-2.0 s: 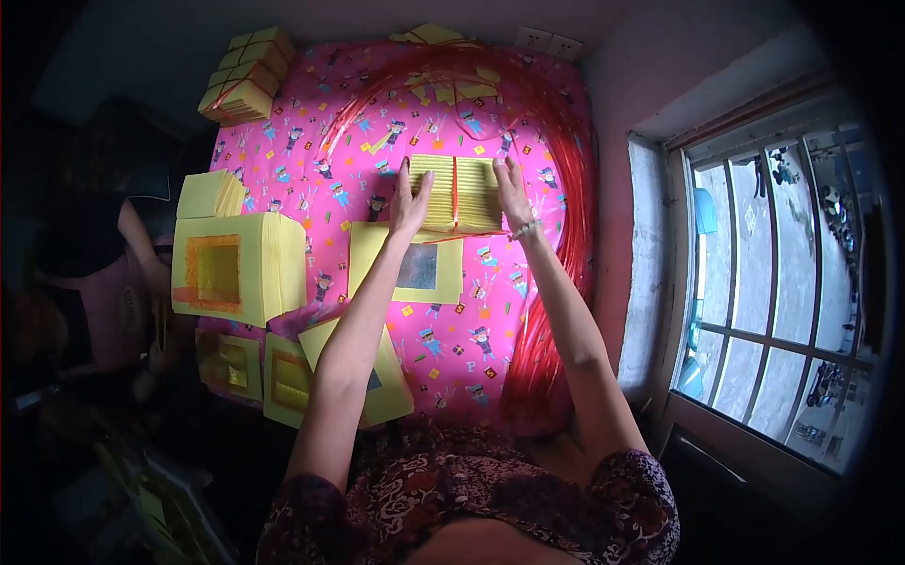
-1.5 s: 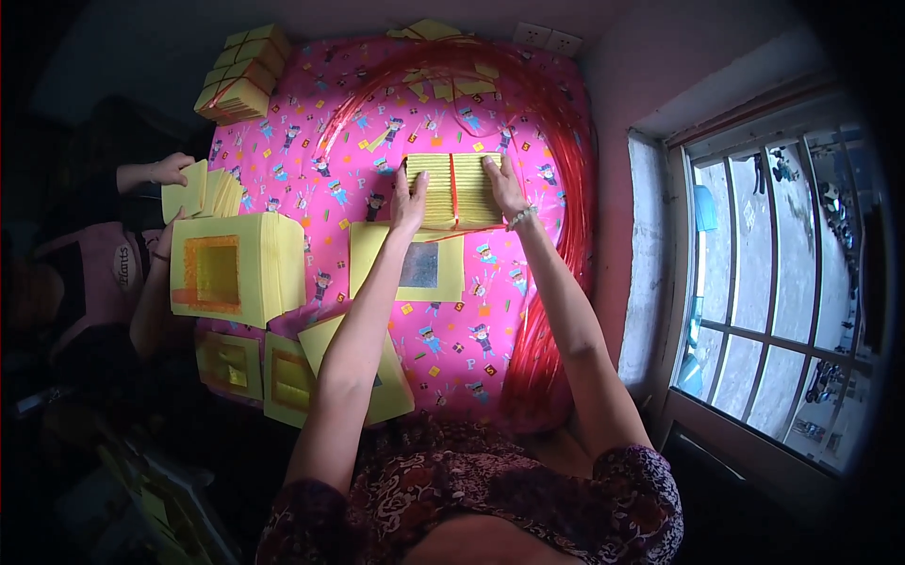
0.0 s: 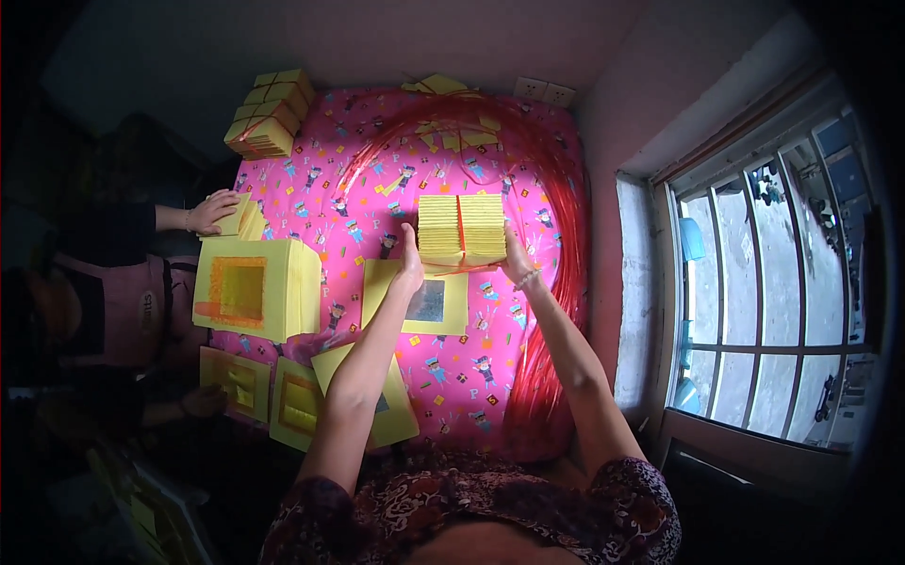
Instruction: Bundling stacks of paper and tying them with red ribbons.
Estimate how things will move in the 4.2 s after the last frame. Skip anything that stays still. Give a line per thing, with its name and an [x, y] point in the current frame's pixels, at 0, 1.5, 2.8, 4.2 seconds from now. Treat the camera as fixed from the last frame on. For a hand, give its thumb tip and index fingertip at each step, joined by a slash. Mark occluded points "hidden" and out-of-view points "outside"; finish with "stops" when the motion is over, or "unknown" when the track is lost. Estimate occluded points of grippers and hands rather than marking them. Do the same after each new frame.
yellow paper bundle tied with red ribbon: [461, 230] [462, 200] stops
left hand: [399, 221]/[419, 225] [374, 406]/[368, 395] [370, 418]/[367, 416] [368, 414]/[365, 411]
right hand: [507, 218]/[485, 223] [447, 368]/[447, 355] [408, 411]/[408, 403] [406, 408]/[411, 402]

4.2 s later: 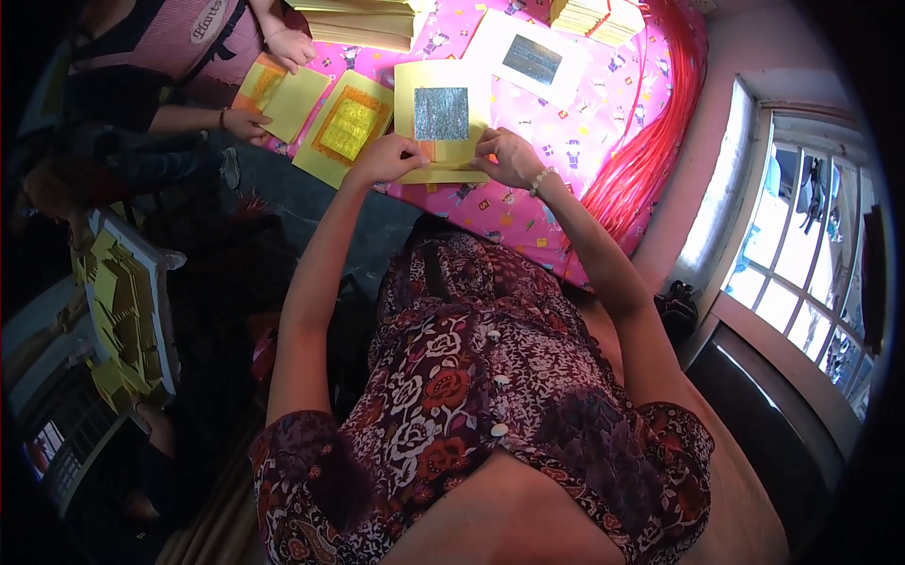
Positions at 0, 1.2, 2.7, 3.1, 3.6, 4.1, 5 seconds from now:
yellow paper with silver foil square: [443, 123] [441, 122] [441, 117] [442, 108] stops
left hand: [423, 163]/[419, 162] [426, 167]/[422, 164] [418, 170]/[416, 165] [414, 168]/[416, 135] [410, 111]/[403, 112] [409, 113]/[401, 112] [410, 111]/[394, 96]
right hand: [475, 164]/[481, 162] [468, 178]/[477, 165] [469, 170]/[475, 157] [482, 152]/[480, 138] [476, 113]/[480, 112] [477, 105]/[486, 116] [475, 105]/[490, 120]

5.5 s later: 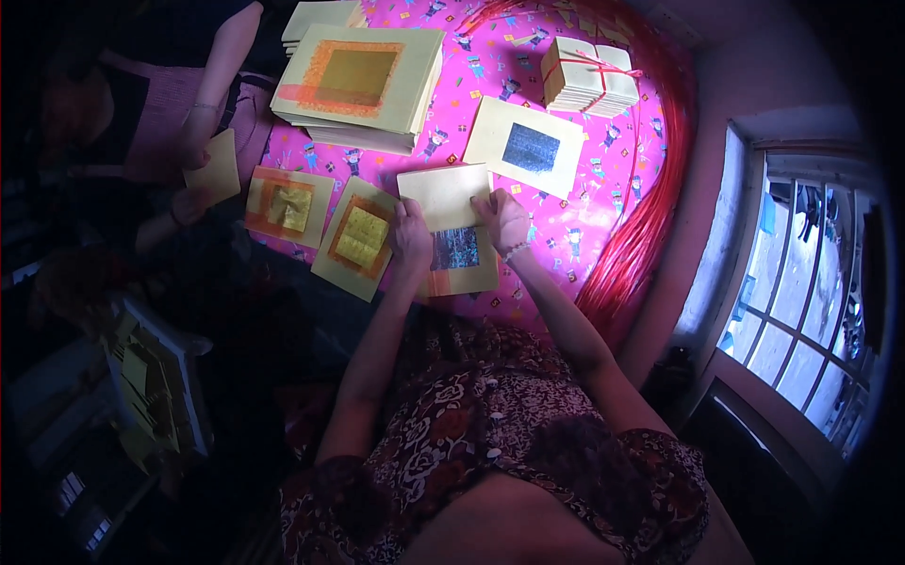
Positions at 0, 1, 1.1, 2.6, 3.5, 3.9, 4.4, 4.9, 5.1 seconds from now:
yellow paper with silver foil square: [445, 196] [447, 198] [447, 198] [462, 195] [558, 238] stops
yellow paper with silver foil square: [457, 254] [457, 254] [457, 254] [457, 254] [457, 254] [453, 242] [453, 241] [451, 241] [453, 230]
left hand: [422, 210]/[414, 207] [443, 223]/[417, 207] [443, 224]/[417, 206] [430, 210]/[431, 204] [437, 290]/[437, 268] [439, 286]/[431, 277] [436, 280]/[430, 276] [437, 277]/[431, 274] [432, 273]/[427, 264]
right hand: [474, 202]/[493, 204] [460, 232]/[468, 225] [460, 231]/[469, 225] [496, 210]/[517, 186] [503, 275]/[507, 256] [475, 279]/[477, 271] [473, 275]/[477, 269] [479, 276]/[476, 262] [490, 259]/[485, 247]

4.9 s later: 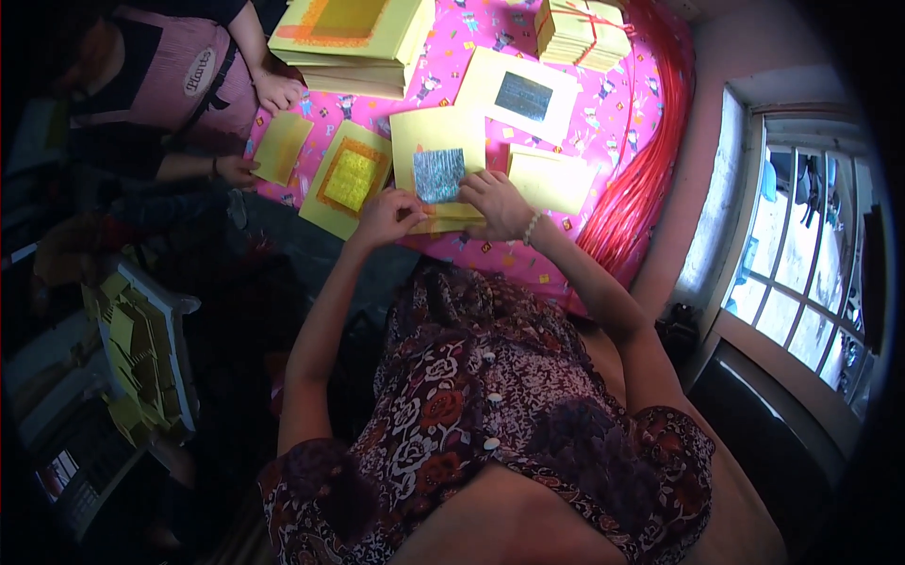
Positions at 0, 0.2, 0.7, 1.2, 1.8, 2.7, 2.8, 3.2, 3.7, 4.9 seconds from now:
yellow paper with silver foil square: [438, 167] [440, 152] [435, 127] [432, 116] [432, 118] [434, 122] stops
left hand: [425, 217]/[420, 215] [421, 211]/[416, 202] [410, 161]/[404, 161] [411, 154]/[396, 170] [412, 154]/[396, 169] [431, 155]/[413, 150] [438, 161]/[415, 152] [437, 160]/[412, 150] [427, 168]/[416, 159] [406, 174]/[404, 171]
right hand: [470, 217]/[467, 202] [482, 200]/[476, 187] [476, 150]/[487, 153] [473, 142]/[489, 149] [473, 141]/[488, 149] [471, 137]/[486, 145] [471, 137]/[485, 145] [459, 147]/[472, 134] [454, 169]/[464, 164] [453, 173]/[460, 159]

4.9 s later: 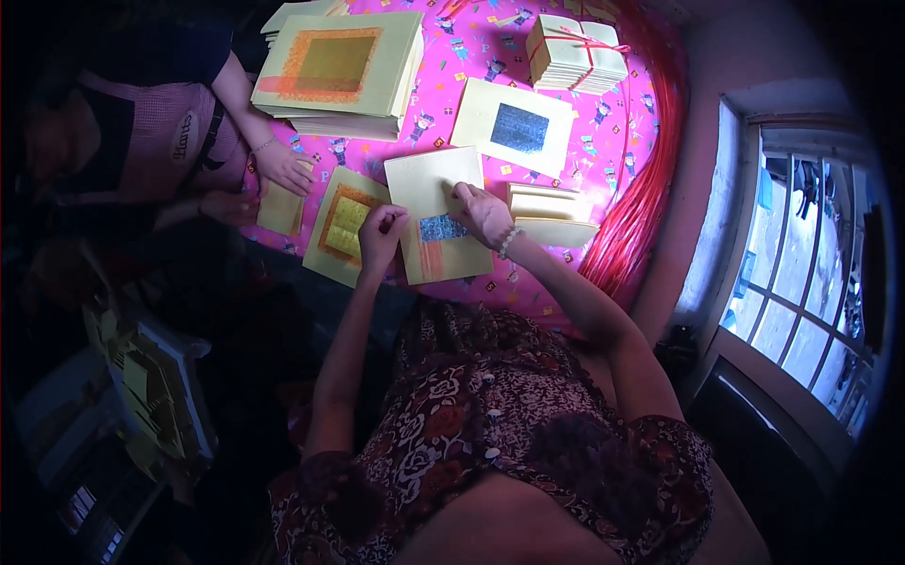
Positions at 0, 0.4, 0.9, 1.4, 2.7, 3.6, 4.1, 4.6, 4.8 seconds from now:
yellow paper with silver foil square: [434, 181] [432, 181] [433, 172] [594, 214] [542, 211] stops
left hand: [404, 217]/[402, 214] [409, 214]/[420, 216] [415, 195]/[424, 200] [536, 282]/[535, 257] [517, 275]/[512, 242] [513, 252]/[517, 225] [526, 243]/[512, 216] stops
right hand: [451, 215]/[457, 199] [451, 208]/[444, 196] [460, 203]/[463, 184] [620, 233]/[617, 217] [566, 212]/[573, 212] stops

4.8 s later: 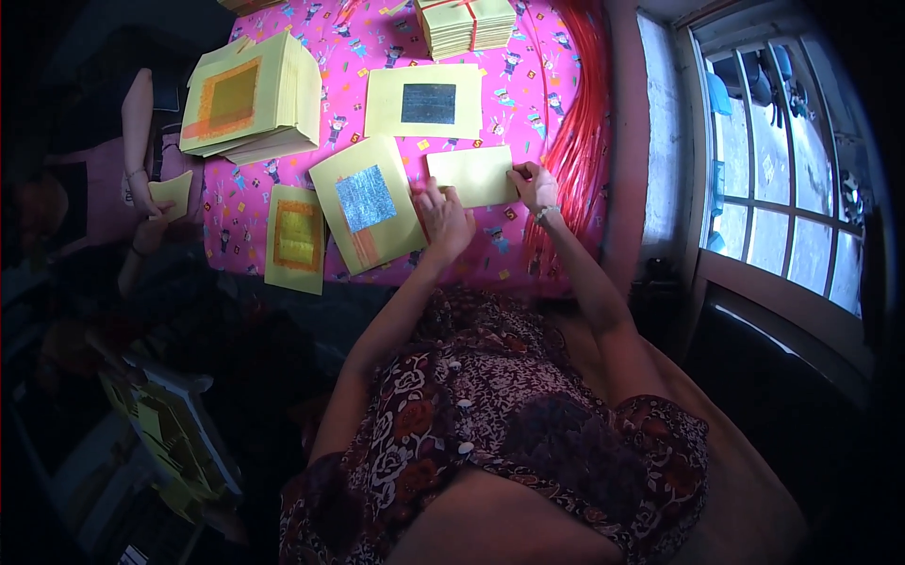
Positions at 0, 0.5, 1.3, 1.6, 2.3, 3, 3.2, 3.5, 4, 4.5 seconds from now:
yellow paper with silver foil square: [368, 203] [368, 203] [346, 219] [347, 220] [355, 216] [349, 219] [346, 215] [325, 199] [326, 174] [326, 168]
left hand: [465, 208]/[444, 184] [472, 220]/[453, 190] [375, 269]/[365, 246] [372, 268]/[365, 248] [368, 261]/[361, 254] [366, 260]/[360, 254] [361, 257]/[351, 241] [339, 225]/[333, 218] [334, 204]/[328, 210] [335, 201]/[326, 204]
right hand: [509, 172]/[516, 169] [506, 176]/[512, 171] [419, 255]/[404, 227] [417, 251]/[409, 226] [410, 245]/[410, 230] [401, 237]/[403, 225] [400, 229]/[402, 219] [405, 224]/[403, 202] [395, 179]/[411, 185] [395, 177]/[412, 183]

